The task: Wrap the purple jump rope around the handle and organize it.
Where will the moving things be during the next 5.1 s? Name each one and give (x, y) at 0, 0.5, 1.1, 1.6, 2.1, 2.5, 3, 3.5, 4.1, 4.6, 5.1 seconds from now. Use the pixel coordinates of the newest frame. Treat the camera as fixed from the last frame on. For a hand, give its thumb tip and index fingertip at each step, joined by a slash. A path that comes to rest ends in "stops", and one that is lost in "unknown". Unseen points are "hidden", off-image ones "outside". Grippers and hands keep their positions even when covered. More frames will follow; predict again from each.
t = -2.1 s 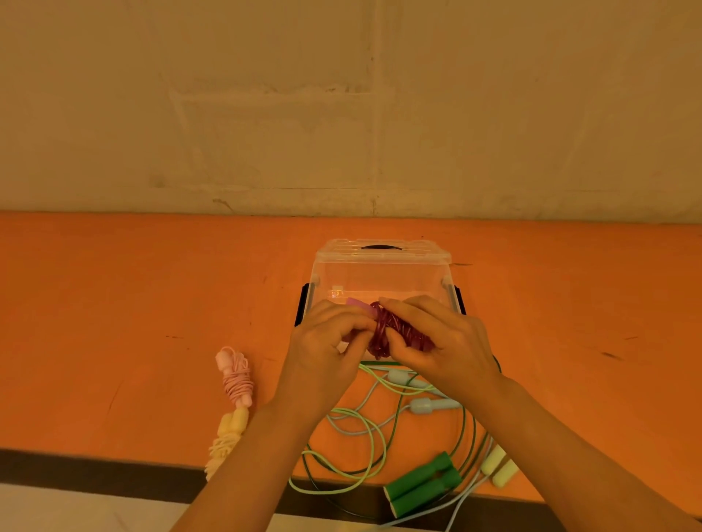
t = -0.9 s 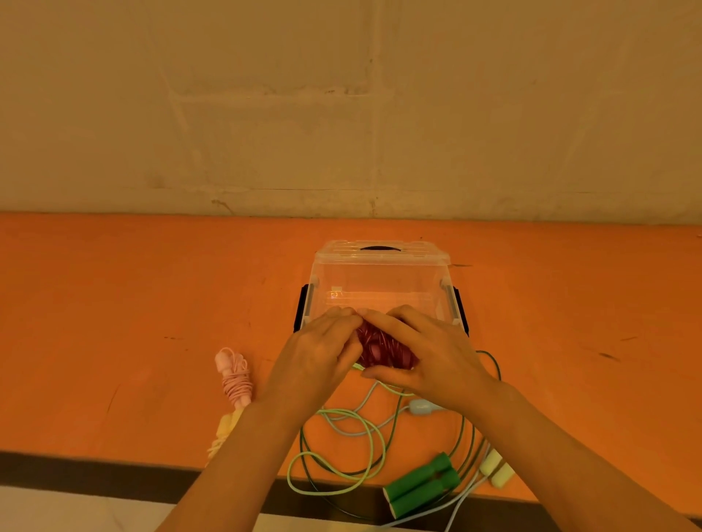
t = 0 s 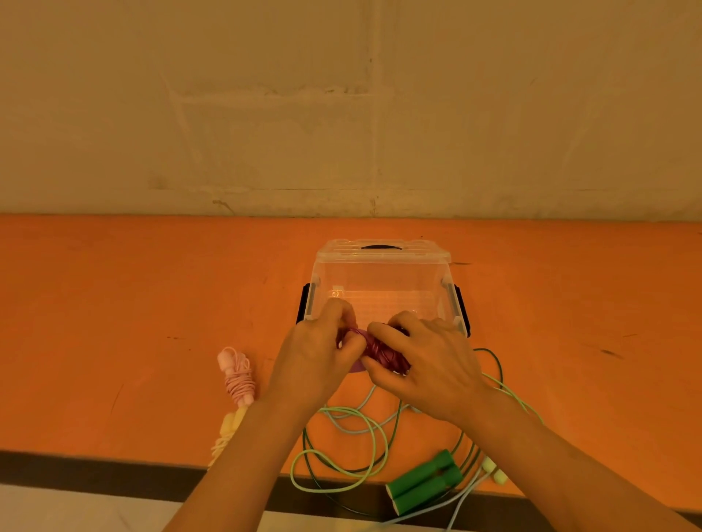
purple jump rope: (375, 350) (379, 345) (378, 334) (375, 342) (366, 351) (362, 347) (307, 371) (258, 425) (270, 435) (269, 437) (259, 436)
left hand: (359, 334)/(357, 322) (353, 336)/(374, 334) (364, 333)/(370, 349) (358, 332)/(366, 334) (349, 337)/(358, 332) (337, 328)/(348, 323) (285, 353)/(296, 352) (235, 439)/(239, 406) (263, 454)/(261, 412) (278, 486)/(259, 406) (261, 473)/(251, 408)
right hand: (362, 355)/(368, 333) (366, 351)/(373, 327) (375, 337)/(373, 318) (368, 347)/(372, 328) (355, 360)/(362, 330) (357, 371)/(352, 323) (307, 395)/(302, 347) (246, 442)/(263, 402) (255, 454)/(271, 406) (257, 440)/(269, 403) (253, 448)/(258, 410)

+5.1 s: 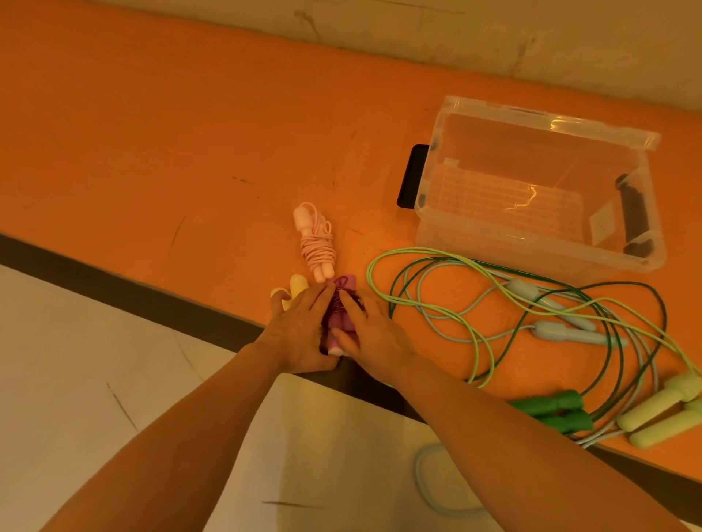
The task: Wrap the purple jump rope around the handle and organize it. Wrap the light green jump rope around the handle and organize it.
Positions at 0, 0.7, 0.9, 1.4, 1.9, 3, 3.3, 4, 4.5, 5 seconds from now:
light green jump rope: (529, 315) (529, 315) (529, 315) (529, 315) (529, 315) (529, 315) (529, 315) outside outside outside
left hand: (341, 355)/(335, 281) (352, 359)/(337, 289) (358, 354)/(342, 288) (429, 320)/(428, 263) (531, 346)/(529, 295) (556, 421)/(552, 374) (602, 411)/(585, 371) (662, 430)/(641, 390) (649, 446)/(622, 404) (616, 399)/(608, 388)
right hand: (334, 326)/(343, 285) (347, 329)/(355, 290) (358, 331)/(360, 293) (482, 314)/(477, 280) (595, 361)/(587, 325) (635, 413)/(620, 381) (668, 435)/(633, 387) (687, 421)/(673, 378) (653, 391)/(669, 385) (655, 423)/(663, 379)

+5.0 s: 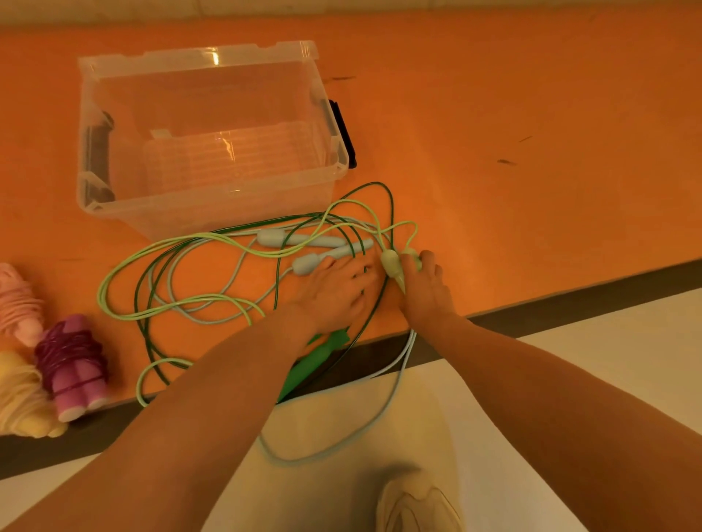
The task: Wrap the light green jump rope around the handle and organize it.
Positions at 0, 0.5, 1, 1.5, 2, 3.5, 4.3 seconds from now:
light green jump rope: (399, 269) (393, 272) (359, 255) (297, 207) (275, 207) (195, 230) (201, 232)
left hand: (362, 297)/(364, 288) (352, 289)/(358, 214) (309, 263)/(295, 259) (130, 227)/(108, 237) (62, 244)/(46, 234) (120, 254)/(116, 215) (178, 286)/(155, 207)
right hand: (410, 294)/(403, 257) (425, 295)/(391, 248) (401, 277)/(349, 228) (319, 217)/(289, 165) (289, 220)/(264, 173) (178, 283)/(126, 191) (199, 251)/(150, 182)

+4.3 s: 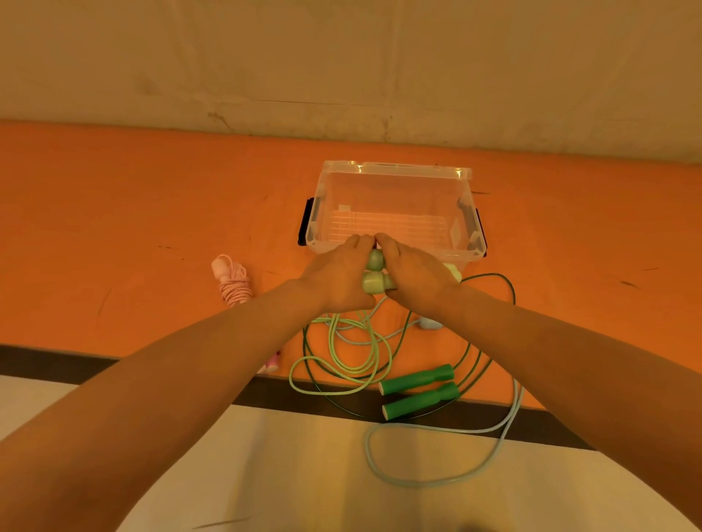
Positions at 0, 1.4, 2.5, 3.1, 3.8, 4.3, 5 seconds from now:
light green jump rope: (378, 272) (368, 269) (337, 211) (335, 237) (373, 302) (374, 284) (315, 219)
left hand: (372, 298)/(373, 249) (348, 289)/(350, 250) (321, 236)/(308, 190) (325, 272)/(306, 221) (358, 312)/(368, 258) (361, 296)/(360, 251) (308, 247)/(273, 213)
right hand: (386, 281)/(375, 234) (379, 278)/(384, 252) (339, 286)/(345, 292) (398, 275)/(395, 273) (382, 250)/(383, 247) (390, 252)/(385, 252) (370, 291)/(358, 272)

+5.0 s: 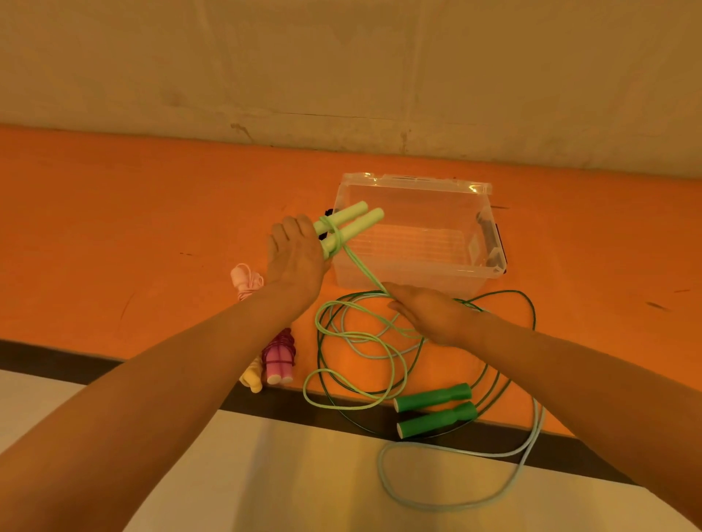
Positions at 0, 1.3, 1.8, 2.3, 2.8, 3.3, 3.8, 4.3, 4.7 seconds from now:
light green jump rope: (336, 233) (388, 283) (358, 229) (328, 224) (321, 245) (393, 315) (381, 259) (406, 275) (394, 254)
left hand: (328, 260)/(295, 225) (372, 298)/(368, 253) (351, 248)/(324, 218) (312, 261)/(284, 232) unknown
right hand: (389, 305)/(376, 286) (427, 272)/(408, 260) (412, 275)/(405, 272) (402, 290)/(383, 264) (394, 271)/(391, 266) (408, 248)/(402, 240) (424, 249)/(415, 240) (413, 273)/(395, 250) (422, 253)/(410, 248)

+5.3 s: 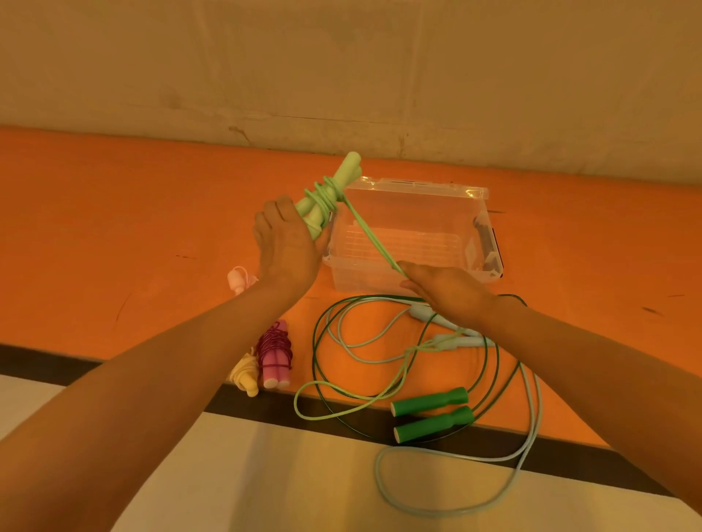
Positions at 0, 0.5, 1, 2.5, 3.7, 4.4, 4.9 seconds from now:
light green jump rope: (326, 201) (336, 234) (385, 305) (338, 215) (409, 310) (383, 285) (367, 236)
left hand: (328, 218)/(288, 204) (324, 267)/(291, 230) (354, 313)/(357, 269) (332, 236)/(295, 211) (382, 320)/(381, 263) (364, 292)/(356, 238) (359, 257)/(336, 215)
right hand: (404, 285)/(392, 263) (394, 286)/(386, 276) (405, 257)/(398, 246) (441, 272)/(428, 250) (407, 258)/(405, 249) (426, 250)/(415, 240) (444, 254)/(418, 234)

